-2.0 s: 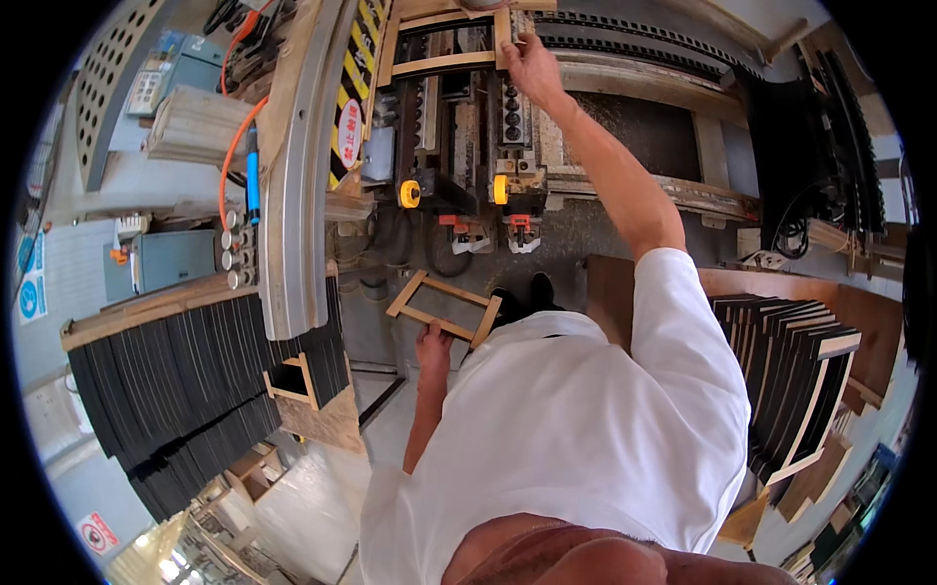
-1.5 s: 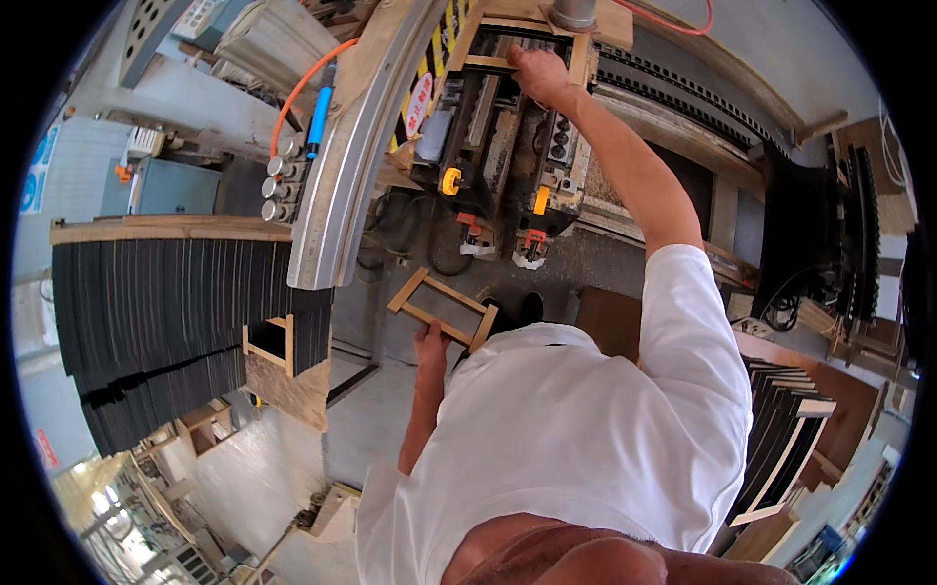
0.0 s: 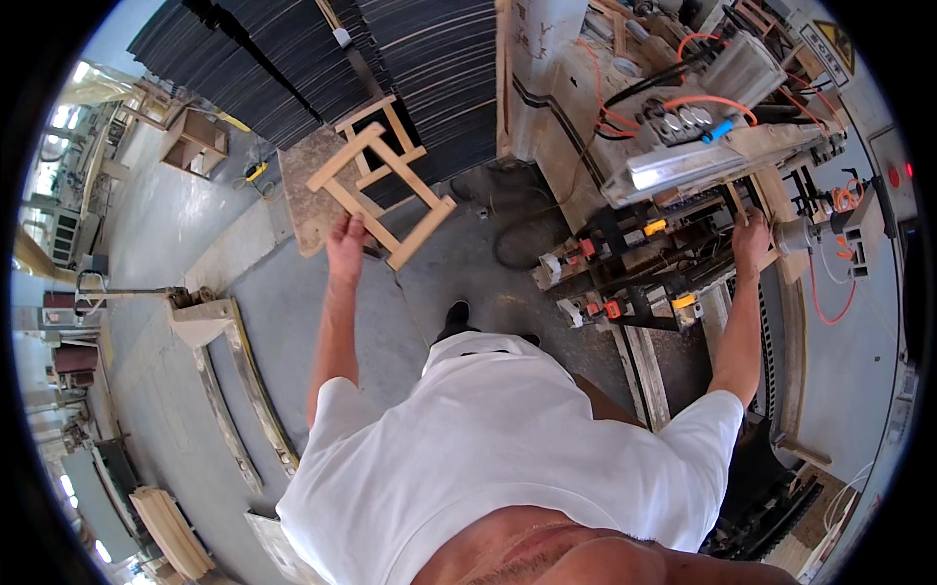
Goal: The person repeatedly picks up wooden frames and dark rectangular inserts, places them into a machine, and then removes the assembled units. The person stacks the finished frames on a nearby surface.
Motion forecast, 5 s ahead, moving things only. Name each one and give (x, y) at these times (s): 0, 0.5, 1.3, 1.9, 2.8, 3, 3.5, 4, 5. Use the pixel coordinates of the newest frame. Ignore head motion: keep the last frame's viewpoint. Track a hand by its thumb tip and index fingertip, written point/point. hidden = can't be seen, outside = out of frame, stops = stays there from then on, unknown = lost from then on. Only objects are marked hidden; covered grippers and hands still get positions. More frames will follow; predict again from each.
light wooden frame with black edges: (381, 195) (377, 147) stops
light wooden frame with black edges: (753, 212) (756, 226) (756, 226) (756, 226) (756, 226) (752, 217) (741, 251) (708, 269) (572, 257)
light wooden frame with black edges: outside outside outside outside (723, 449) (742, 399) (739, 249) (748, 228) (751, 215)
left hand: (358, 215)/(365, 207) (352, 157)/(357, 156) (507, 282)/(515, 275) (573, 306)/(578, 304) (739, 213)/(725, 217) (732, 212)/(722, 212) (695, 256)/(704, 250) (654, 261)/(660, 252) (534, 258)/(540, 253)
right hand: (739, 213)/(749, 207) (615, 265)/(619, 259) (680, 470)/(699, 467) outside (682, 473)/(696, 468) (703, 423)/(717, 417) (715, 271)/(724, 260) (727, 245)/(733, 234) (734, 228)/(740, 218)

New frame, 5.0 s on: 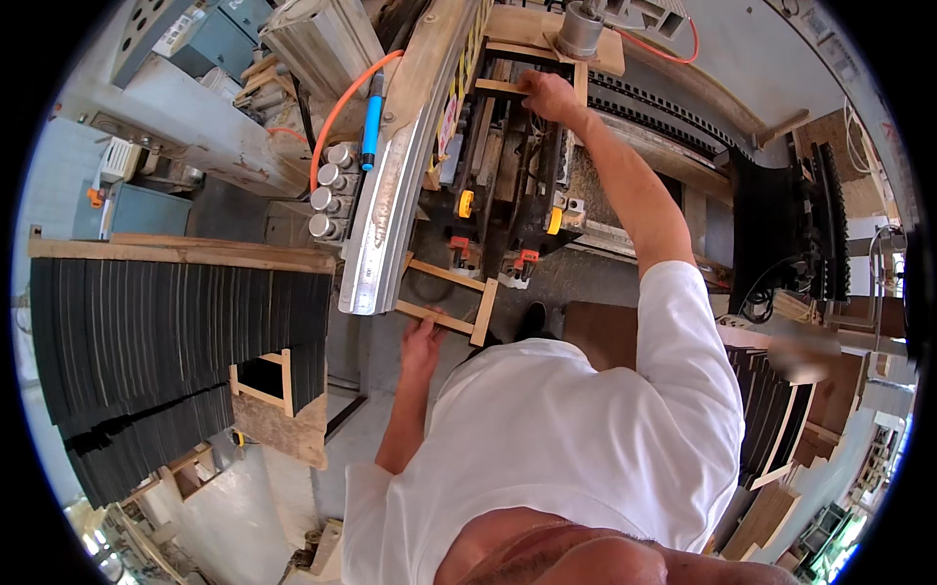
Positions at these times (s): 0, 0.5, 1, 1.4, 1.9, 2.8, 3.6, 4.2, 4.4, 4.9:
light wooden frame with black edges: (444, 300) (447, 309) (459, 312) (448, 321) (346, 396) (263, 366) (260, 380) stops
light wooden frame with black edges: (527, 73) (527, 72) (529, 73) (531, 71) (521, 69) (544, 90) (544, 90) (544, 90) (544, 90) (532, 104)
light wooden frame with black edges: (783, 429) (783, 429) (783, 429) (783, 429) hidden hidden (790, 409) (809, 383) (783, 345) (643, 186)
left hand: (429, 318)/(430, 307) (441, 323)/(442, 321) (457, 326)/(456, 323) (448, 335)/(447, 329) (354, 418)/(351, 410) (269, 389)/(258, 388) (488, 300)/(491, 291) (510, 143)/(509, 144) (522, 96)/(515, 106) (517, 118)/(518, 123)
right hand: (529, 99)/(523, 85) (523, 102)/(519, 87) (528, 100)/(517, 86) (527, 95)/(518, 84) (529, 93)/(527, 76) (498, 293)/(498, 284) (775, 432)/(784, 426) (779, 443)/(792, 435) (751, 421)/(766, 413) (641, 244)/(643, 229)

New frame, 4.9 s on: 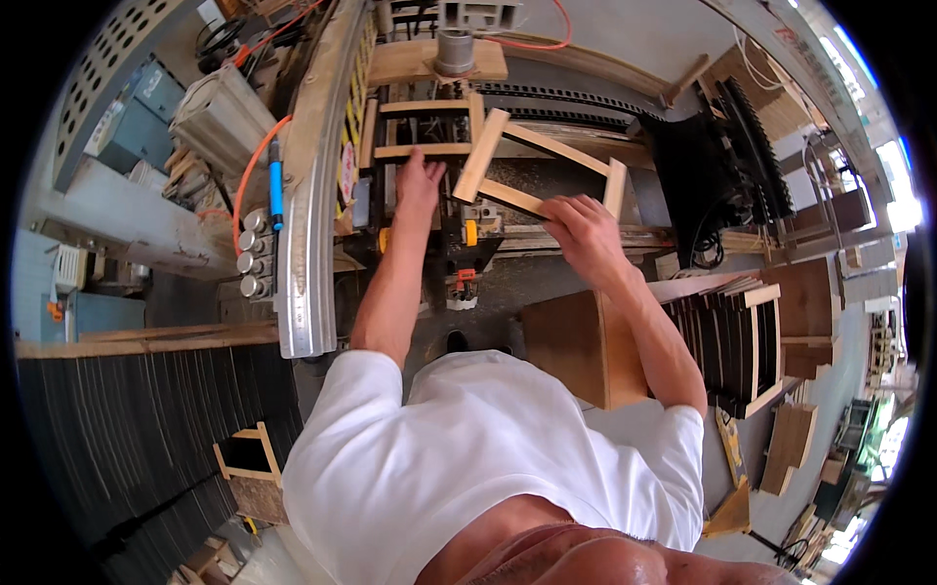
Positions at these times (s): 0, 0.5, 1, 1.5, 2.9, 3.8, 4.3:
light wooden frame with black edges: (422, 130) (423, 161) (440, 232) (434, 287) (406, 354) (341, 422) (254, 482)
light wooden frame with black edges: (542, 173) (428, 150) (415, 119) (411, 103) (412, 103) (408, 98) (419, 110)
left hand: (415, 148)/(419, 152) (427, 191)/(426, 176) (427, 274)/(424, 257) (430, 335)/(424, 318) (405, 372)/(404, 367) (351, 443)/(342, 433) (257, 503)/(254, 495)
right hand: (552, 226)/(549, 211) (445, 189)/(438, 171) (428, 147)/(418, 136) (424, 127)/(412, 117) (423, 124)/(410, 117) (425, 119)/(417, 103) (385, 219)/(381, 206)

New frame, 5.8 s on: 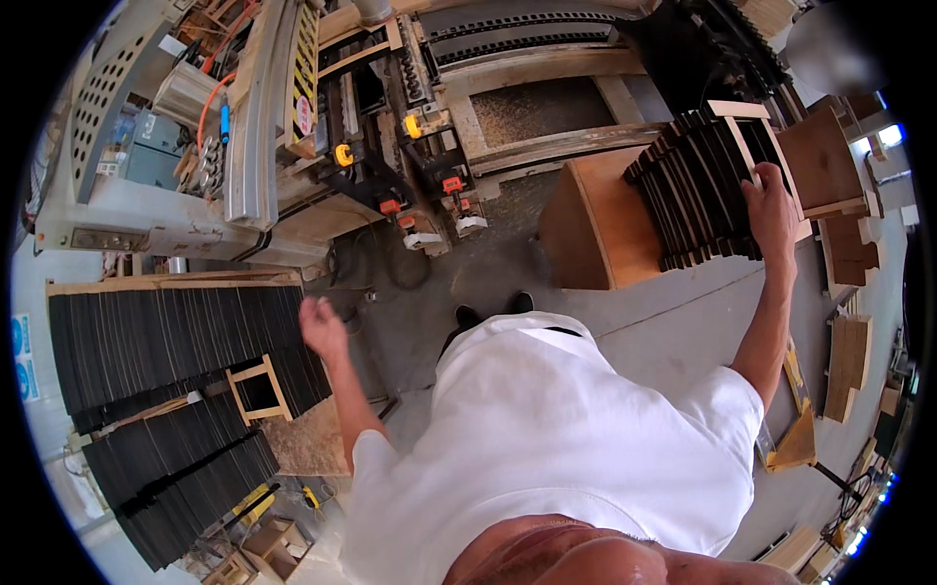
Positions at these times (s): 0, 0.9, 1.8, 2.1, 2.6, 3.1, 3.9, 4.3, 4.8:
light wooden frame with black edges: (356, 48) (356, 48) (360, 77) (370, 96) (374, 125) (357, 168) (363, 249) (373, 265) (337, 329)
light wooden frame with black edges: (758, 165) (585, 54) (368, 72) (362, 55) stops
left hand: (322, 299)/(312, 297) (360, 59)/(367, 69) (382, 108)/(382, 98) (386, 137)/(385, 129) (393, 190)/(388, 179) (384, 228)/(381, 214) (383, 284)/(380, 278) (389, 289)/(390, 282) (351, 355)/(350, 349)
right hand: (749, 181)/(760, 170) (605, 117)/(601, 98) (391, 95)/(382, 85) (378, 73)/(365, 68) (376, 66)/(365, 60) (374, 65)/(367, 59) (371, 66)/(358, 57) stops

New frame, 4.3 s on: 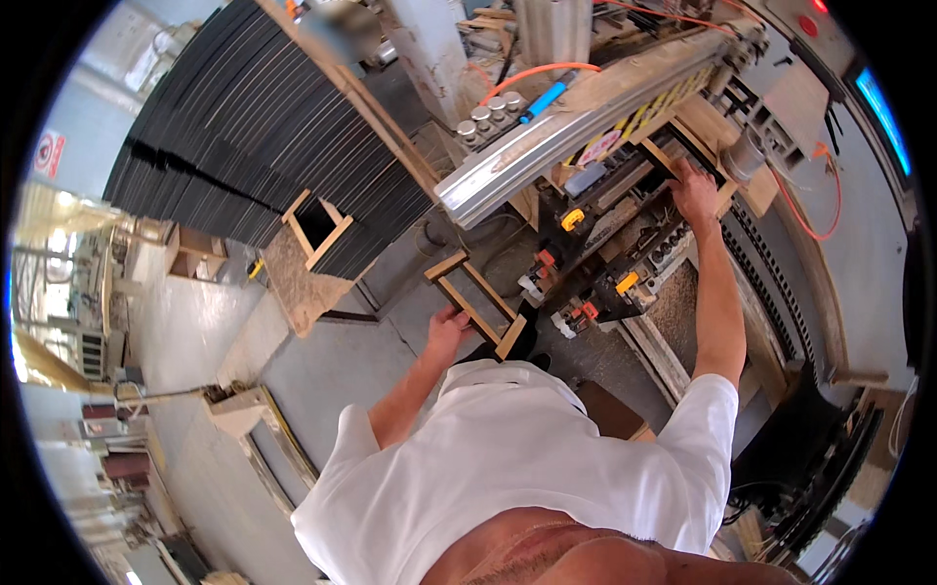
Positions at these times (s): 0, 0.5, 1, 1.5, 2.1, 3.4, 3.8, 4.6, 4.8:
light wooden frame with black edges: (476, 303) (406, 297) (301, 243) (320, 218) stops
light wooden frame with black edges: (688, 158) (686, 162) (684, 170) (684, 170) (684, 170) (684, 170) (676, 191) (637, 228) (610, 255)
light wooden frame with black edges: outside outside outside outside outside (709, 568) (727, 316) (692, 182) (689, 160)
left hand: (464, 311)/(471, 306) (389, 308)/(394, 301) (282, 262)/(288, 253) (313, 231)/(301, 224) (354, 230)/(343, 226) (669, 172)/(659, 176) (652, 198)/(653, 202) (610, 241)/(619, 233) (571, 270)/(581, 259)
right hand: (675, 183)/(677, 166) (675, 179)/(679, 164) (660, 177)/(670, 170) (588, 294)/(594, 287) (588, 394)/(596, 390) (653, 580)/(668, 583) (689, 357)/(697, 347) (675, 213)/(679, 200) (675, 194)/(675, 183)

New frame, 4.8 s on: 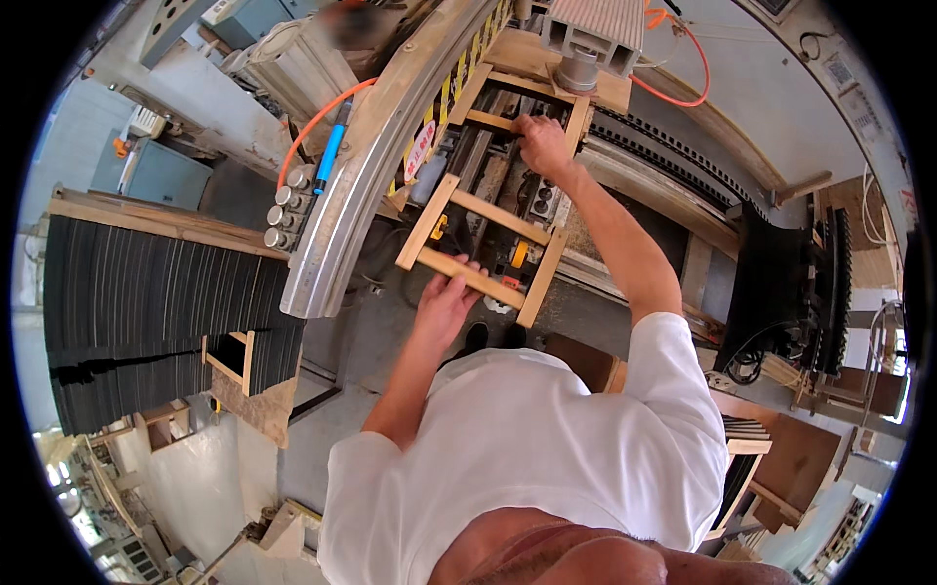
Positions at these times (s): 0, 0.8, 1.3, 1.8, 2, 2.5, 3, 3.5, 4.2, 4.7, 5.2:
light wooden frame with black edges: (482, 250) (425, 307) (389, 324) (400, 339) (399, 341) (327, 374) (228, 368) (222, 350) (223, 359) stops
left hand: (460, 275)/(465, 257) (406, 335)/(410, 319) (381, 345)/(381, 333) (396, 353)/(398, 349) (398, 347)/(398, 343) (323, 387)/(321, 377) (217, 392)/(220, 385) (232, 354)/(218, 354) (258, 348)/(239, 339) (418, 305)/(415, 290) (507, 153)/(508, 156)
right hand: (525, 140)/(519, 129) (521, 129)/(519, 118) (528, 129)/(524, 118) (520, 129)/(520, 115) (530, 126)/(530, 114) (529, 123)/(526, 109) (487, 149)/(493, 140) (472, 280)/(476, 271) (585, 391)/(592, 382) (703, 497)/(714, 492) (714, 504)/(727, 500)

